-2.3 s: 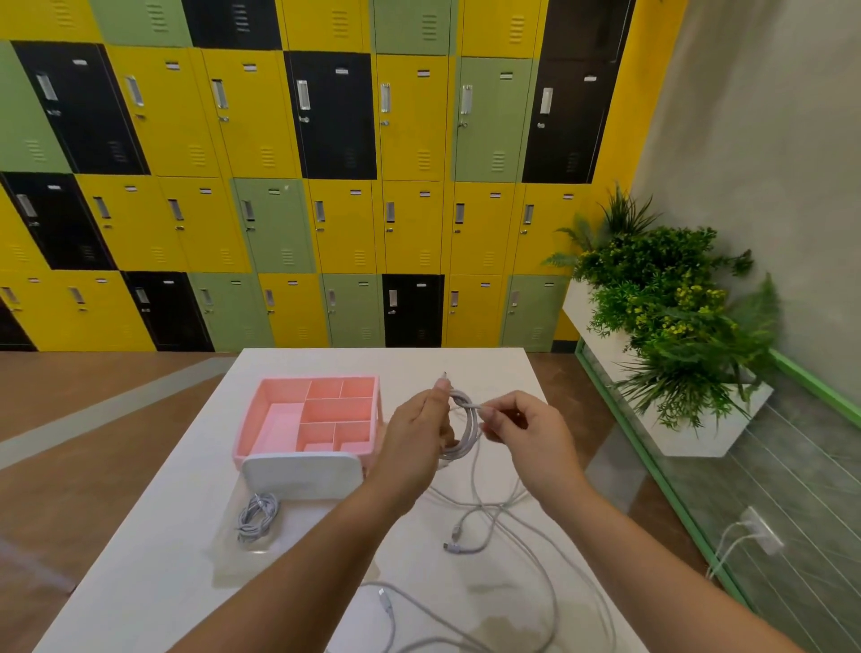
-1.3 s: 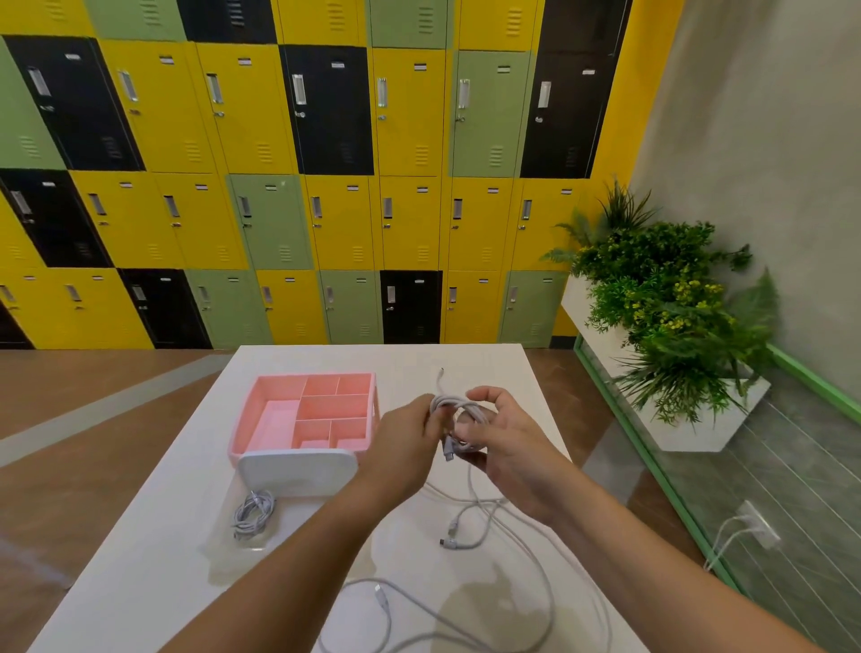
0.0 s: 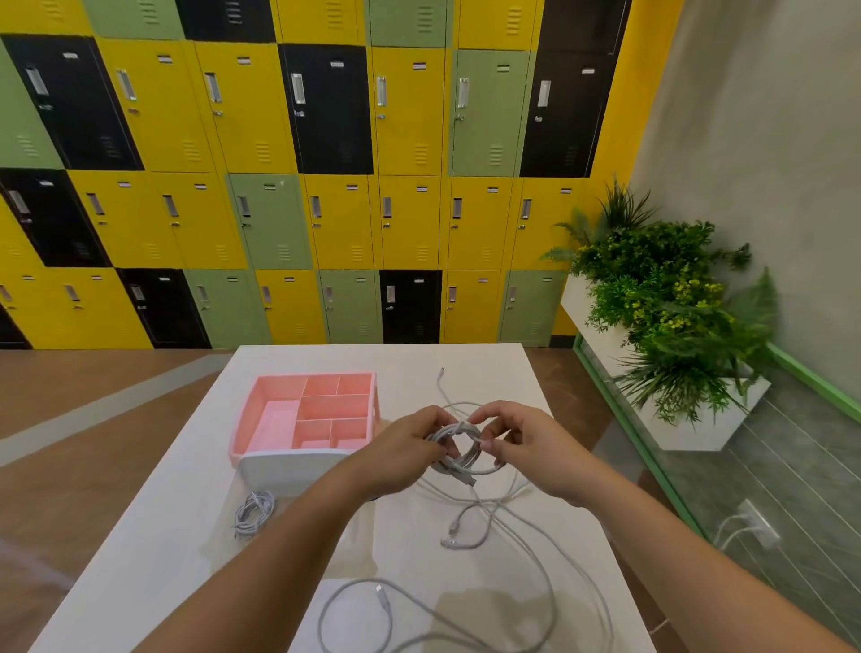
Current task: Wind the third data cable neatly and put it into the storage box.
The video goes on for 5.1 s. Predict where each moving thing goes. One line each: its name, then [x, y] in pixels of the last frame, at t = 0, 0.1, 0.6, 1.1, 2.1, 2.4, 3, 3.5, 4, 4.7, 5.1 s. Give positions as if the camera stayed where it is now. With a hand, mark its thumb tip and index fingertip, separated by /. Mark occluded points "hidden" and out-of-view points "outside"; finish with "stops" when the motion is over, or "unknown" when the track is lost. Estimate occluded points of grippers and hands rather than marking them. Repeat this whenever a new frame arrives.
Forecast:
white data cable: [457, 448] [458, 449] [461, 462] [450, 456] [471, 420] [468, 425] [467, 435] [467, 436] [460, 451] [456, 426] [447, 422]
left hand: [441, 444]/[458, 435] [439, 445]/[457, 440] [461, 439]/[452, 450] [438, 421]/[433, 442] [453, 391]/[462, 412] [454, 405]/[452, 414] [454, 411]/[461, 414] [457, 412]/[456, 417] [459, 419]/[456, 436] [440, 390]/[451, 413] [427, 383]/[439, 404]
right hand: [480, 440]/[467, 424] [479, 438]/[465, 425] [475, 448]/[467, 434] [464, 440]/[478, 455] [476, 423]/[471, 404] [475, 421]/[472, 407] [481, 433]/[482, 410] [478, 440]/[484, 414] [472, 453]/[472, 420] [497, 475]/[481, 442] [493, 439]/[481, 434]

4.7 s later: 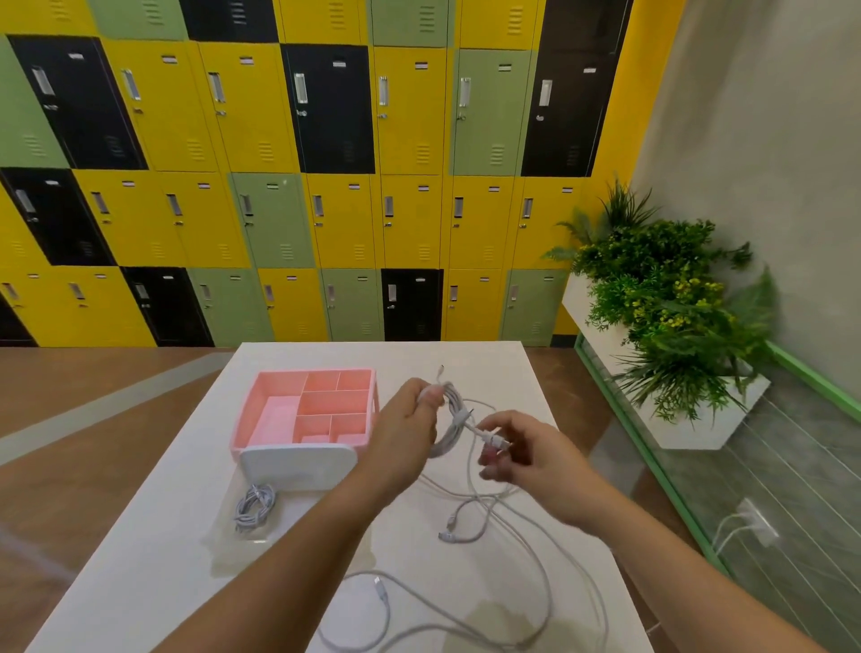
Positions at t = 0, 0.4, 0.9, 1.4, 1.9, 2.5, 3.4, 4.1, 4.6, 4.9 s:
white data cable: [452, 419] [442, 415] [443, 425] [473, 443] [474, 446] [472, 439] [454, 438] [409, 422] [351, 423] [314, 441]
left hand: [437, 383]/[447, 406] [424, 376]/[435, 397] [426, 389]/[439, 403] [459, 421]/[479, 429] [473, 455]/[478, 416] [465, 442]/[469, 410] [445, 439]/[453, 430] [408, 394]/[409, 408] [359, 398]/[359, 412] [327, 419]/[326, 432]
right hand: [492, 467]/[476, 435] [488, 432]/[475, 426] [459, 465]/[453, 458] [452, 474]/[477, 417] [470, 454]/[475, 428] [468, 449]/[470, 424] [464, 431]/[462, 419] [437, 408]/[435, 410] [376, 415]/[371, 414] [337, 435]/[329, 436]

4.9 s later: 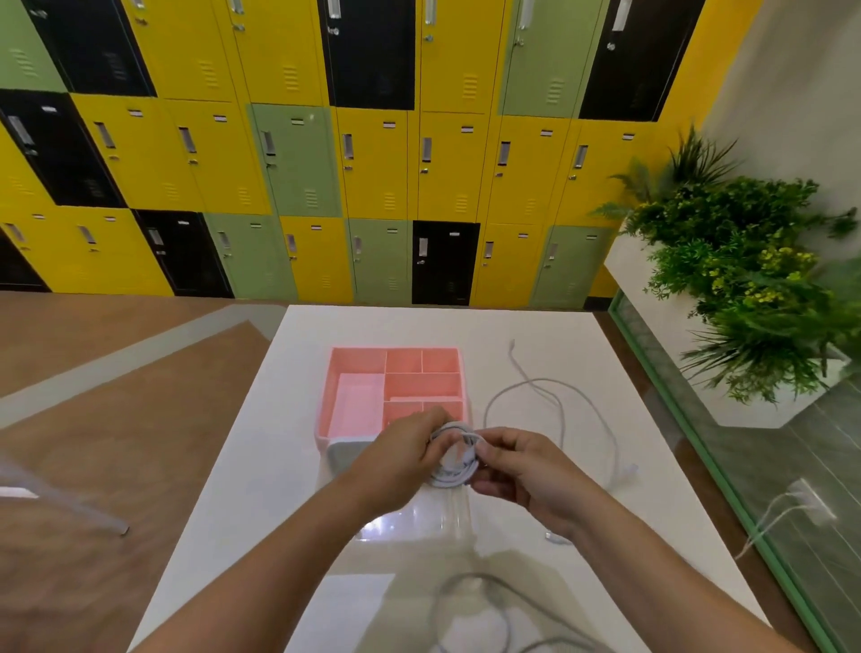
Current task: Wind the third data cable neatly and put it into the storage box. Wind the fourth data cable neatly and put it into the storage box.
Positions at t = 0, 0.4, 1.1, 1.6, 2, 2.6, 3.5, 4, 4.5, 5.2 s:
white data cable: [453, 455] [416, 473] [389, 500] [385, 502] [385, 502] [370, 500] [387, 504] stops
grey-white data cable: [518, 595] [518, 595] [518, 595] [518, 595] [518, 595] [518, 595] [518, 595] [518, 595] [535, 622] [566, 635]
left hand: [459, 426]/[456, 440] [363, 446]/[367, 452] [335, 509]/[344, 484] [345, 510]/[342, 498] [347, 508]/[341, 499] [347, 508]/[341, 500] [355, 513]/[356, 501] [504, 606]/[504, 596] [484, 637]/[479, 634] [612, 575]/[589, 547]
right hand: [473, 445]/[460, 444] [433, 481]/[435, 480] [393, 511]/[405, 496] [389, 502]/[398, 481] [377, 511]/[395, 481] [369, 509]/[368, 476] [422, 513]/[419, 498] [577, 616]/[568, 601] outside/[612, 652] [623, 585]/[616, 585]

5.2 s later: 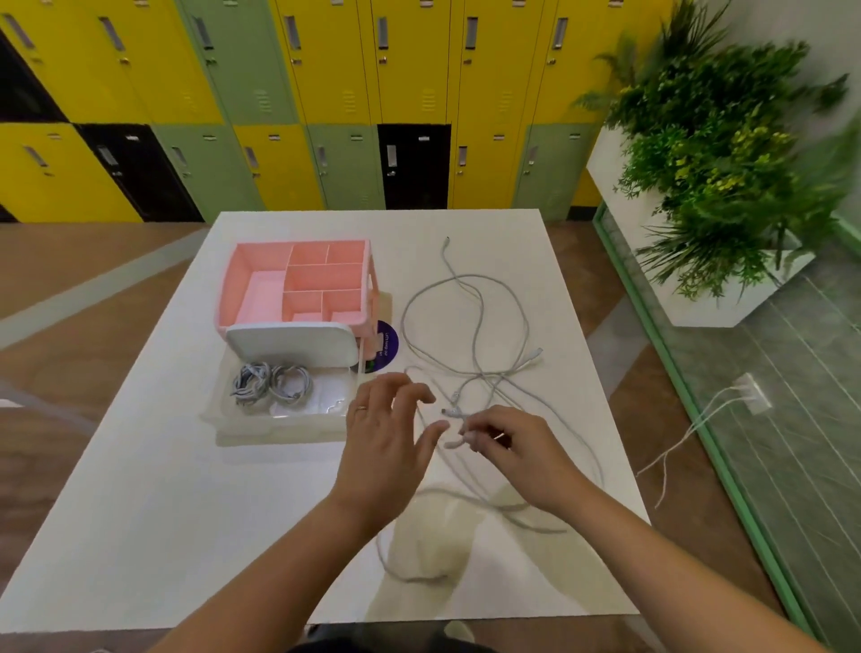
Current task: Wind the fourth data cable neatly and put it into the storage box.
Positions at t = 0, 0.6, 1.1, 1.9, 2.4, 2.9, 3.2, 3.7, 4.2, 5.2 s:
grey-white data cable: [471, 495] [458, 426] [475, 354] [465, 391] [504, 347] [403, 199] [376, 226] [368, 211] [370, 226] [360, 187]
left hand: [444, 420]/[430, 400] [421, 277]/[446, 311] [372, 269]/[409, 271] [341, 254]/[391, 236] [369, 220]/[377, 267] [357, 170]/[391, 228] [358, 182]/[384, 147] [358, 199]/[386, 160] [350, 225]/[374, 244] [315, 169]/[333, 209]
right hand: [468, 434]/[461, 434] [456, 331]/[462, 299] [475, 245]/[470, 236] [382, 305]/[378, 305] [407, 219]/[395, 233] [419, 212]/[400, 224] [388, 269]/[368, 279] [352, 284]/[342, 283] [369, 217]/[358, 228] [382, 171]/[385, 189]

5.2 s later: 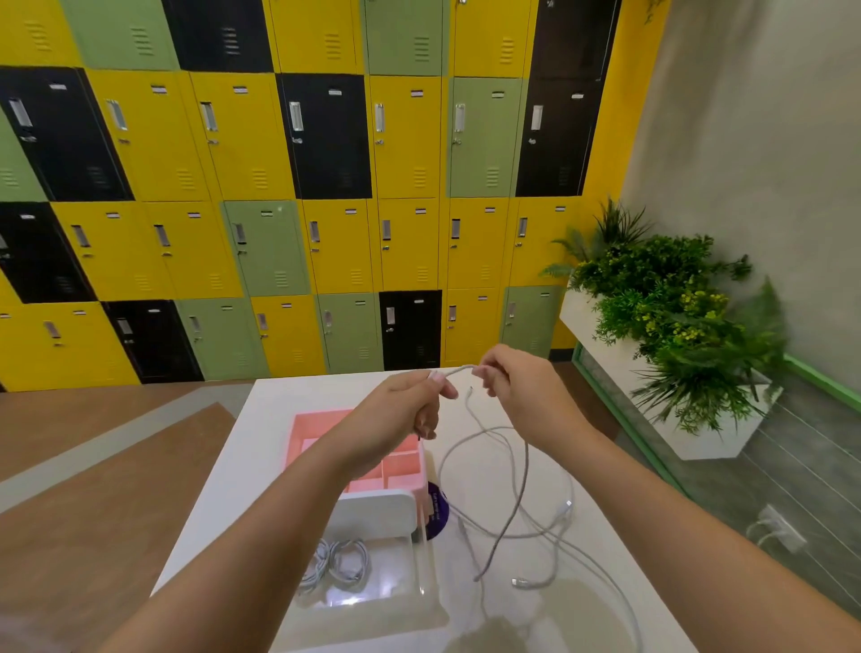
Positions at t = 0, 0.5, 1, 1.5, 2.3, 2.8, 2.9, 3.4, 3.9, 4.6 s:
grey-white data cable: [455, 376] [475, 376] [435, 374] [450, 376] [447, 368] [453, 371] [454, 373] [455, 357] [439, 367] [461, 415]
left hand: [440, 372]/[456, 402] [458, 364]/[485, 386] [445, 362]/[453, 341] [457, 377]/[450, 409] [457, 360]/[468, 388] [451, 367]/[463, 400] [454, 368]/[467, 401] [462, 339]/[491, 338] [449, 357]/[448, 329] [480, 417]/[483, 433]
right hand: [480, 366]/[480, 378] [483, 371]/[475, 383] [439, 444]/[424, 440] [466, 371]/[463, 396] [481, 356]/[482, 367] [528, 324]/[525, 338] [529, 318]/[525, 333] [480, 380]/[482, 401] [455, 420]/[449, 419] [490, 393]/[483, 394]

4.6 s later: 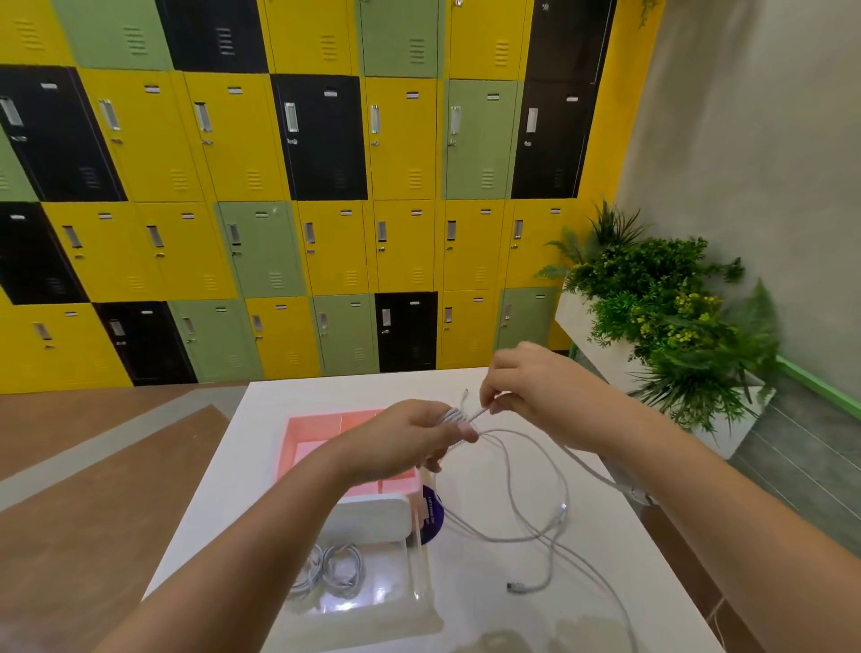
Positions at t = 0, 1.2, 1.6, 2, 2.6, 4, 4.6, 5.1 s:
grey-white data cable: [455, 420] [456, 426] [463, 416] [467, 411] [465, 410] [449, 438] [457, 436] [453, 447]
left hand: [474, 422]/[477, 438] [463, 386]/[459, 420] [460, 383]/[466, 385] [468, 385]/[474, 396] [458, 377]/[472, 399] [429, 399]/[451, 406] [457, 403]/[456, 416] [451, 405]/[449, 437]
right hand: [484, 398]/[477, 398] [471, 418]/[461, 393] [452, 424]/[459, 383] [463, 420]/[471, 371] [467, 417]/[472, 385] [466, 447]/[452, 416] [473, 429]/[473, 439] [472, 421]/[469, 439]

